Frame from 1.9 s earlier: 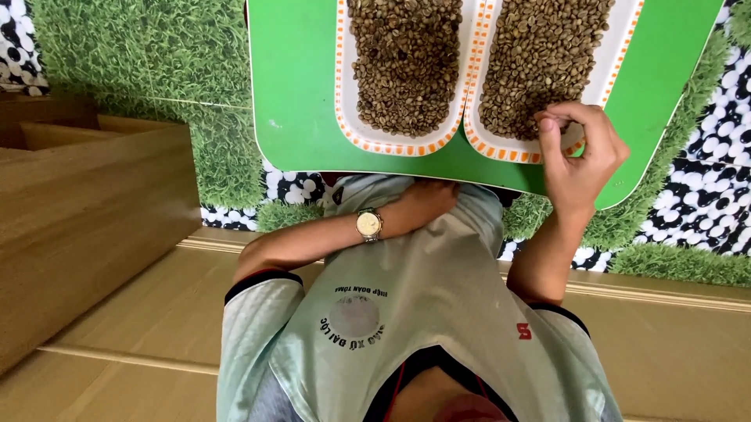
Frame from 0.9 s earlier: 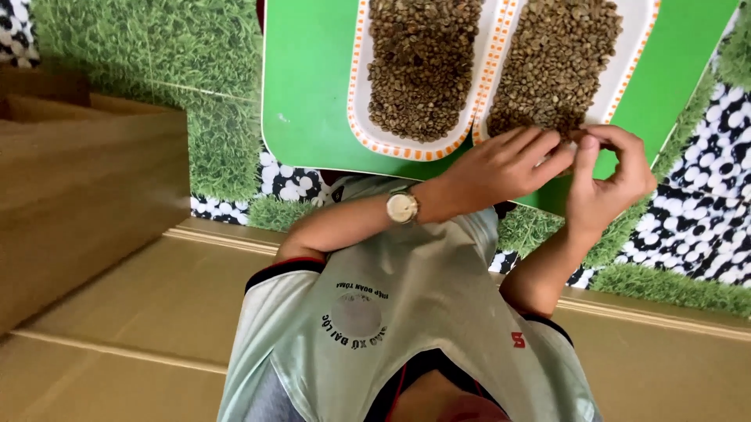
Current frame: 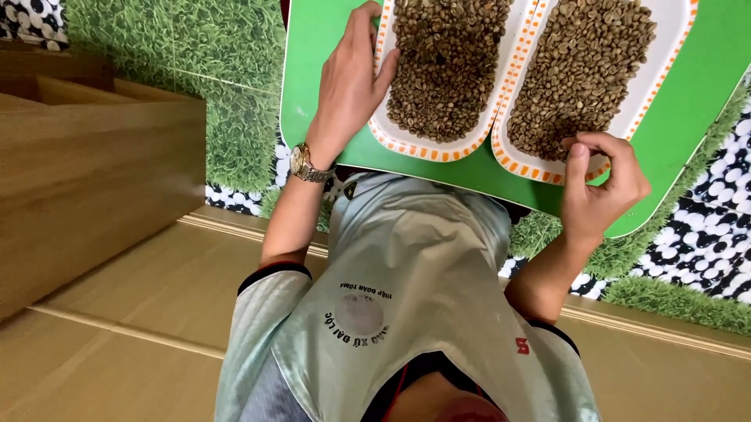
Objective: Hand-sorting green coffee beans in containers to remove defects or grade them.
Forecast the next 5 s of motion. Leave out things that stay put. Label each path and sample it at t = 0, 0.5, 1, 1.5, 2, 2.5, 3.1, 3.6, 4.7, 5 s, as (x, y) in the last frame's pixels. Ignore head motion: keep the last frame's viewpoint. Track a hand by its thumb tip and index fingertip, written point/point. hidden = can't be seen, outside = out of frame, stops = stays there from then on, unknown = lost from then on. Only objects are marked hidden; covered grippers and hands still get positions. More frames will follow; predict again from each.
left hand: (393, 48)/(378, 6) (380, 47)/(375, 6) (336, 39)/(340, 14) (402, 76)/(412, 52) (408, 67)/(414, 52) (407, 61)/(416, 61) (418, 91)/(434, 85) (486, 147)/(506, 142) (554, 144)/(603, 133) (502, 127)/(527, 98)
right hand: (581, 138)/(585, 134) (576, 139)/(583, 133) (572, 136)/(577, 131) (567, 142)/(574, 136) (562, 141)/(570, 136) (555, 142)/(556, 139) (529, 144)/(530, 140) (492, 142)/(494, 135) (582, 138)/(589, 138) (578, 132)/(585, 138)

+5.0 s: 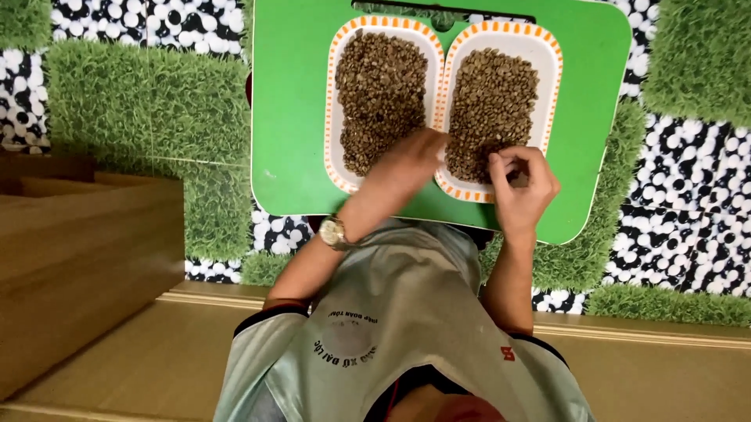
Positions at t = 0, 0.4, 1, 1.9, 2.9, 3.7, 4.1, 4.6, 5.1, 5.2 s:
left hand: (436, 155)/(447, 129) (388, 142)/(380, 110) (375, 139)/(382, 118) (390, 125)/(396, 106) (452, 137)/(475, 114) (464, 148)/(483, 120) (465, 147)/(485, 120) (469, 152)/(486, 122) (445, 155)/(451, 134) (406, 134)/(408, 118)
right hand: (496, 150)/(502, 154) (486, 158)/(491, 158) (482, 160)/(487, 157) (477, 160)/(484, 157) (475, 146)/(486, 139) (490, 145)/(499, 138) (501, 142)/(507, 136) (477, 147)/(489, 138) (495, 136)/(497, 138) (492, 140)/(496, 139)

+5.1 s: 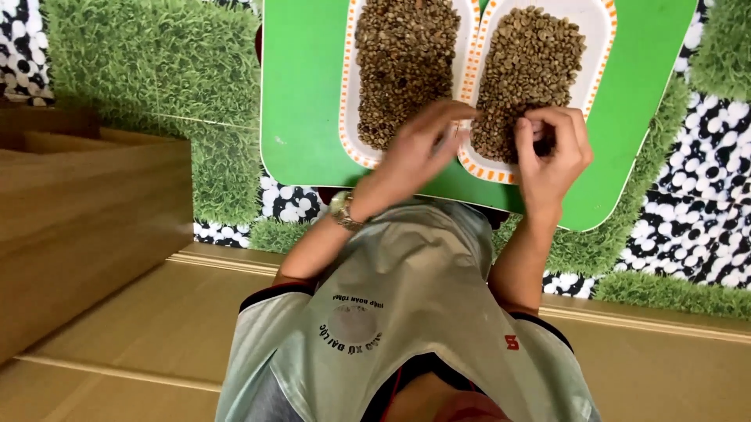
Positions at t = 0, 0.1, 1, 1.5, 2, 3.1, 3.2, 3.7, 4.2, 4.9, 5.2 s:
left hand: (466, 133)/(476, 109) (424, 107)/(428, 88) (389, 85)/(399, 68) (388, 89)/(397, 75) (466, 134)/(484, 131) (391, 47)/(395, 22) (395, 40)/(406, 22) (413, 53)/(435, 36) (387, 51)/(399, 41) (394, 67)/(396, 62) (395, 83)/(400, 79)
right hand: (526, 114)/(527, 116) (520, 118)/(526, 117) (509, 125)/(516, 121) (512, 128)/(518, 123) (537, 129)/(539, 129) (489, 135)/(495, 129) (489, 133)/(496, 126) (486, 122)/(494, 116) (488, 123)/(493, 117) (452, 119)/(458, 105) (432, 122)/(440, 108)

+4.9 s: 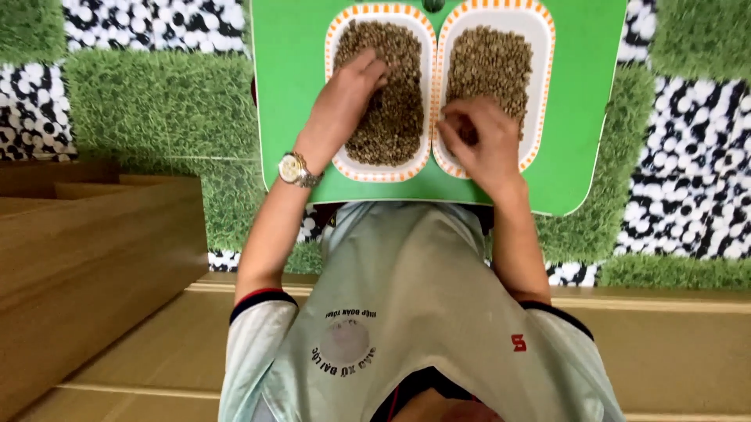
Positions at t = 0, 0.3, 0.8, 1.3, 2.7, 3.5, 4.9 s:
left hand: (382, 82)/(383, 79) (385, 98)/(389, 93) (398, 131)/(406, 122) (401, 129)/(411, 117) (488, 124)/(504, 106) (379, 92)/(379, 74) (371, 88)/(373, 82)
right hand: (443, 125)/(447, 112) (424, 131)/(430, 116) (409, 135)/(404, 124) (414, 129)/(409, 120) (506, 120)/(511, 116) (490, 127)/(499, 125) (462, 136)/(467, 132)

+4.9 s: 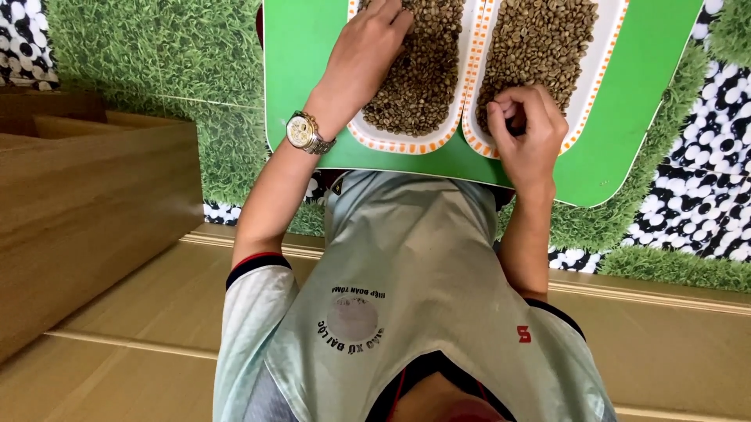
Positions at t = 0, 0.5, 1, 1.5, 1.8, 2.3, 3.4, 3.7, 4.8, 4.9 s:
left hand: (396, 38)/(399, 30) (399, 43)/(402, 34) (415, 63)/(419, 53) (514, 104)/(526, 115) (528, 92)/(541, 97) (452, 52)/(452, 41) (382, 20)/(395, 5) (384, 22)/(394, 9) (520, 100)/(543, 90) (523, 105)/(545, 90)
right hand: (493, 106)/(501, 102) (491, 106)/(499, 103) (481, 112)/(488, 106) (527, 112)/(525, 122) (545, 107)/(541, 113) (521, 108)/(535, 88) (509, 110)/(520, 93) (507, 112)/(517, 94) (541, 101)/(544, 108) (539, 103)/(544, 106)

